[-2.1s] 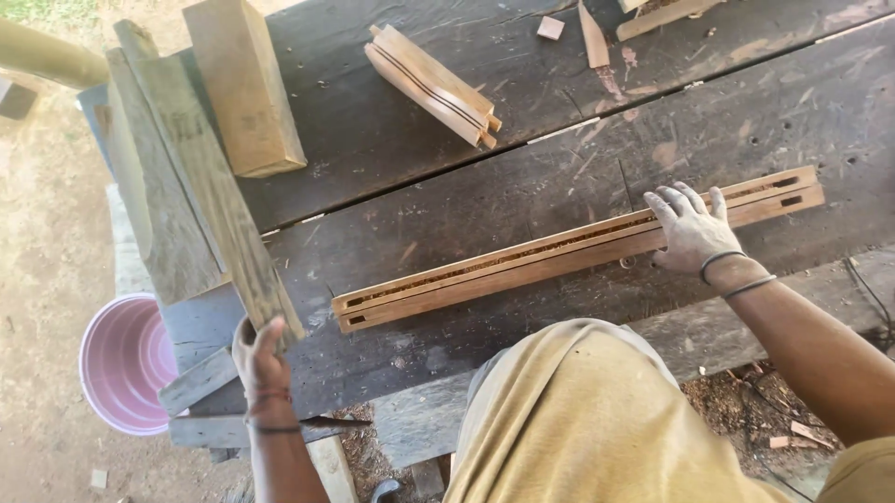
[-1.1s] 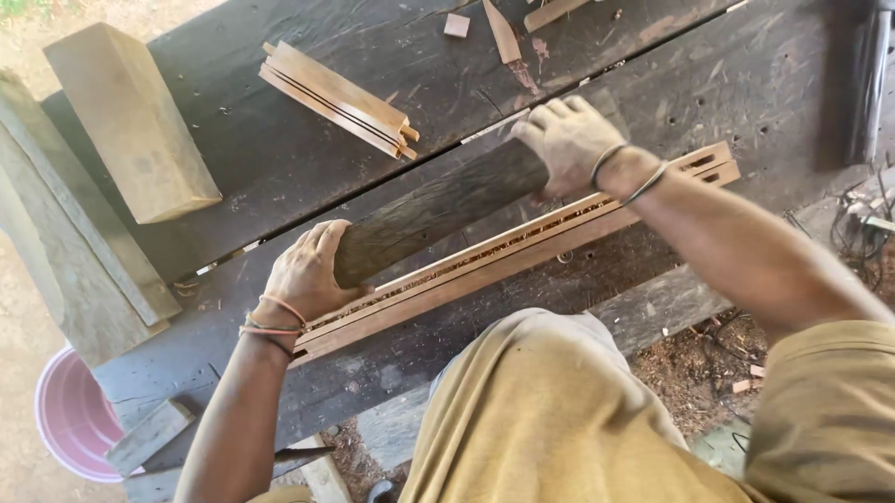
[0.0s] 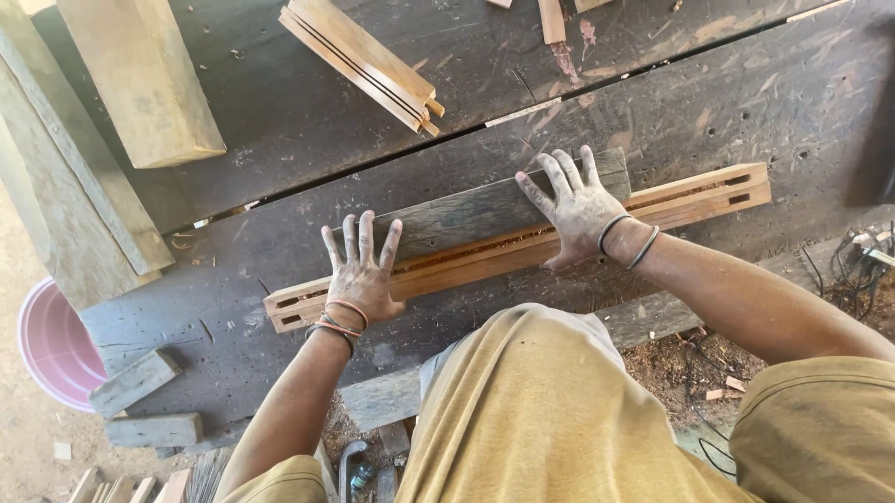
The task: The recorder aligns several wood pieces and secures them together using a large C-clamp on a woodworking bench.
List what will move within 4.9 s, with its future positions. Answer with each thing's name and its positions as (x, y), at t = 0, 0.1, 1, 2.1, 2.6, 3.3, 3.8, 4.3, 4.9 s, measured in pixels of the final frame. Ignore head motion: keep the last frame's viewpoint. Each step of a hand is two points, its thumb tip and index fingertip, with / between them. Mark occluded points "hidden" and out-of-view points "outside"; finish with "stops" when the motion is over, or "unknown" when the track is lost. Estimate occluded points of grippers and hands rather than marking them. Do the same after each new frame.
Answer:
thin weathered grey slat: (77, 147) (77, 147) (60, 112) (514, 334) (508, 278) (503, 272) (510, 275) stops
left hand: (401, 305)/(397, 220) (403, 305)/(396, 222) (177, 225)/(125, 225) (416, 383)/(397, 368) (410, 307)/(380, 284) (393, 312)/(360, 272) (363, 331)/(282, 287) (346, 311)/(278, 288) (347, 310)/(277, 290)
right hand: (553, 269)/(521, 172) (554, 270)/(520, 176) (529, 279)/(543, 208) (622, 290)/(603, 242) (604, 266)/(615, 228) (606, 263)/(643, 179) (714, 234)/(823, 152) (727, 210)/(802, 154) (733, 208)/(800, 155)

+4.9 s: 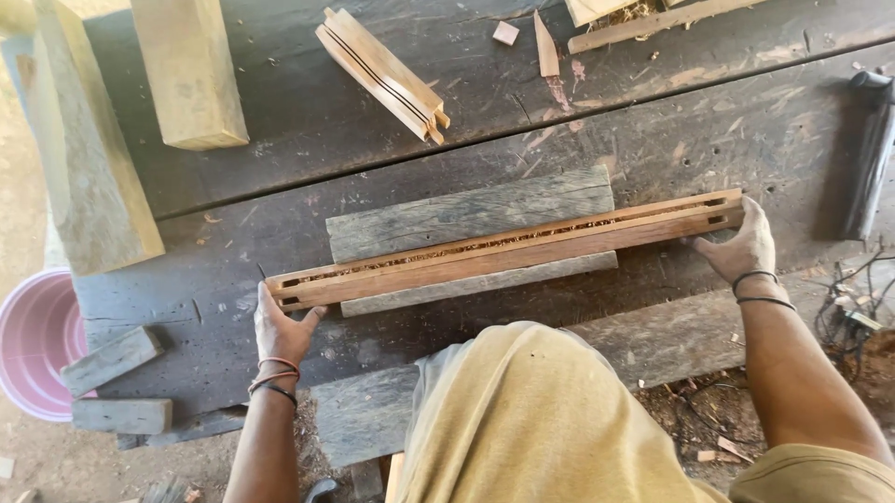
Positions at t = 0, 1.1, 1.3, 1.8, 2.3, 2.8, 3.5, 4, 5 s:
thin weathered grey slat: (480, 284) (480, 284) (480, 284) (480, 284) (480, 284) (480, 283) (484, 278) (475, 287) (482, 306)
pair of long grooved wooden rails: (505, 251) (505, 254) (504, 254) (507, 253) (493, 252) (497, 253) (494, 251) (486, 260) (506, 262)
left hand: (325, 311)/(260, 284) (323, 303)/(262, 275) (310, 291)/(264, 278) (308, 290)/(266, 281) (463, 321)/(447, 215) (462, 301)/(473, 215) (467, 295)/(464, 217) (464, 303)/(464, 224) (507, 452)/(477, 452)
right hand: (692, 242)/(748, 197) (689, 243)/(751, 200) (687, 243)/(746, 199) (690, 243)/(750, 199) (546, 298)/(537, 195) (532, 294)/(498, 200) (452, 234)/(482, 181) (457, 249)/(473, 185) (542, 289)/(528, 234)

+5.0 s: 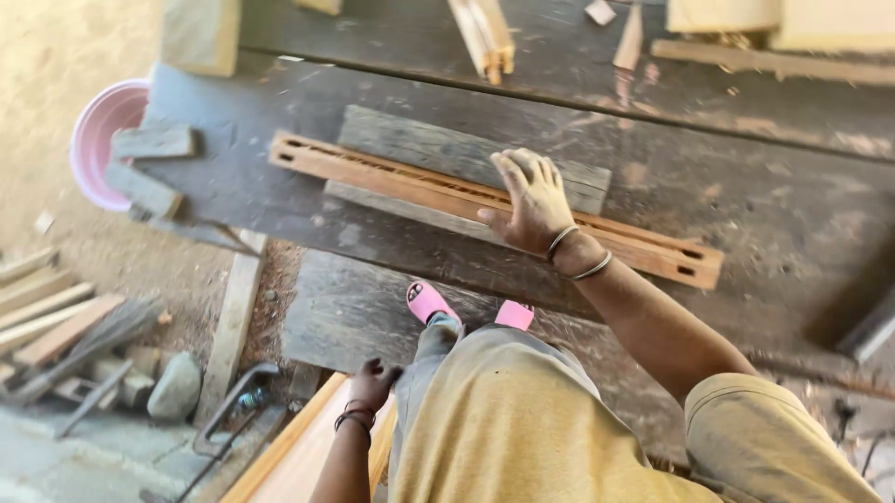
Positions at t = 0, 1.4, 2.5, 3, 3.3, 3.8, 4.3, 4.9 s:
large iron C-clamp: (224, 412) (224, 412) (215, 446) (212, 456) (220, 475) (173, 454) (111, 427) (104, 311)
left hand: (401, 367)/(380, 356) (302, 471)/(300, 468) (209, 482)/(199, 494) (206, 476)/(201, 497) (207, 494)/outside unknown
right hand: (485, 218)/(497, 161) (273, 386)/(275, 360) (260, 413)/(274, 392) (270, 419)/(286, 401) (261, 434)/(277, 414) (234, 452)/(249, 432) (291, 445)/(310, 415) (368, 426)/(388, 400)

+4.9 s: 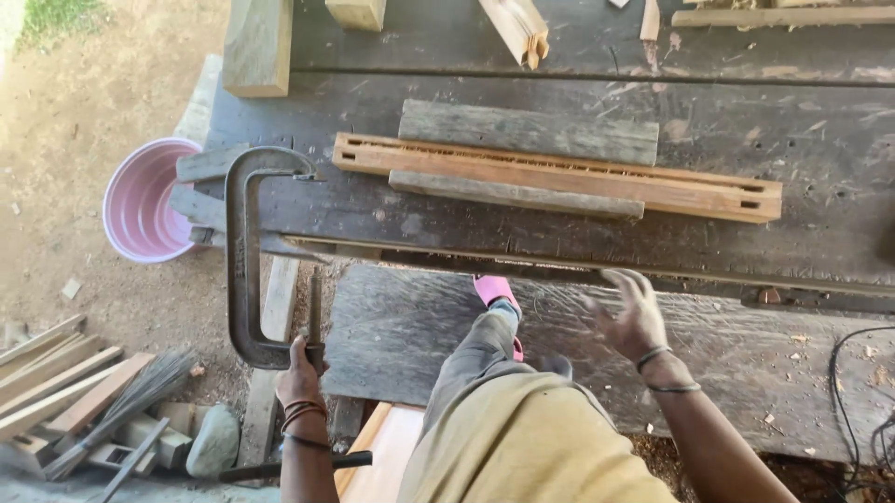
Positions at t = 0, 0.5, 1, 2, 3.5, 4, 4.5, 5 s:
thin weathered grey slat: (516, 194) (516, 194) (483, 188) (473, 196) stops
pair of long grooved wooden rails: (554, 176) (554, 176) (517, 167) (460, 170) stops
large iron C-clamp: (243, 286) (258, 205) (279, 204) (276, 193) (272, 202) (270, 195) (269, 193) (278, 200)
left hand: (297, 335)/(315, 353) (310, 259)/(312, 291) (328, 256)/(333, 289) (304, 297)/(290, 313) (312, 399)/(325, 411) (302, 374)/(308, 384) (328, 369)/(291, 356) (331, 392)/(310, 398)
right hand: (590, 300)/(607, 271) (618, 216)/(644, 179) (542, 179)/(550, 139) (346, 128)/(343, 99) (347, 128)/(351, 106) stops

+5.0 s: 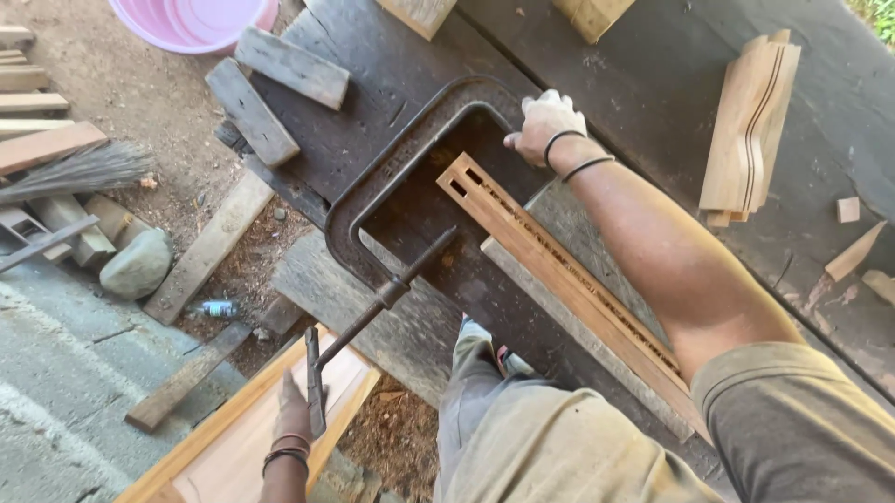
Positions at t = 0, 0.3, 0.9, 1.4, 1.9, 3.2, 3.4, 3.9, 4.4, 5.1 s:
left hand: (323, 375)/(301, 364) (316, 364)/(317, 355) (342, 375)/(311, 347) (319, 366)/(304, 361) (304, 355)/(324, 362) (302, 367)/(287, 362) (338, 373)/(298, 350) (307, 356)/(292, 350) (295, 354)/(307, 367) (294, 374)/(284, 368)
right hand: (508, 137)/(529, 105) (510, 139)/(532, 106) (512, 140)/(535, 106) (511, 136)/(533, 100) (504, 140)/(525, 96) (506, 135)/(527, 93) (503, 135)/(525, 95) (506, 132)/(526, 90) (503, 130)/(525, 90) (499, 131)/(520, 85)

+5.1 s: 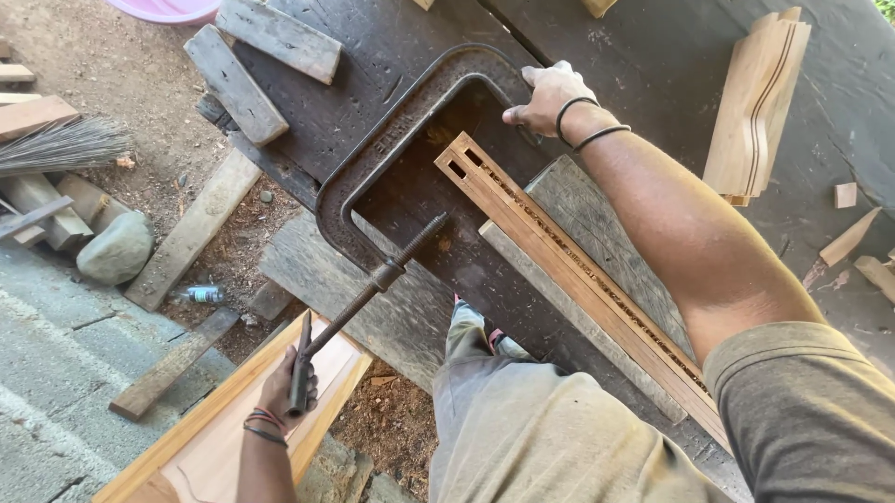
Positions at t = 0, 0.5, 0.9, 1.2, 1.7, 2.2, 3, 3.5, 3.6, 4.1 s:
left hand: (285, 363)/(276, 356) (285, 350)/(306, 361) (320, 364)/(287, 332) (284, 363)/(280, 365) (287, 351)/(302, 363) (281, 352)/(295, 361) (309, 363)/(258, 346) (298, 364)/(278, 357) (308, 363)/(281, 346) (291, 350)/(318, 366)
right hand: (505, 120)/(528, 73) (507, 127)/(530, 84) (508, 122)/(533, 90) stops

